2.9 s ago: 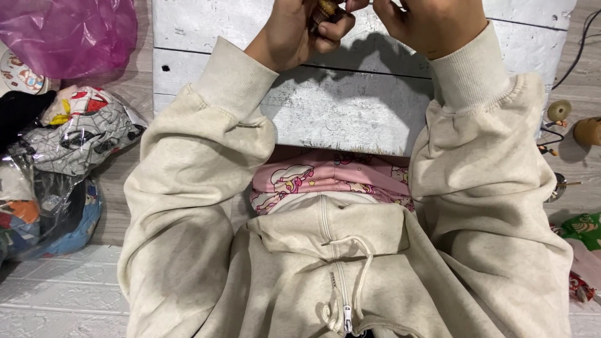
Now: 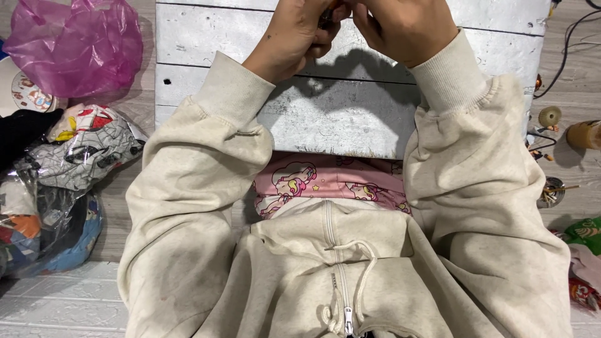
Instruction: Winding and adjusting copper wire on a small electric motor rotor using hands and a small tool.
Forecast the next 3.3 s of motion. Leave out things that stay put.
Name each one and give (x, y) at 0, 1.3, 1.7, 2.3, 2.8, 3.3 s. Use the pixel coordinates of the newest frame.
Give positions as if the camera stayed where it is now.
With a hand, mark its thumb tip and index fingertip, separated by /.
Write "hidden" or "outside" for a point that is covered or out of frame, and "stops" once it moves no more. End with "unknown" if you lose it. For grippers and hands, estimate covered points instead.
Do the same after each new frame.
small motor rotor with copper windings: (328, 15) (332, 6) (336, 3) (326, 0) (330, 13) (328, 13)
left hand: outside/(333, 17) outside/(341, 5) outside outside/(339, 8) outside/(336, 16) outside/(325, 16)

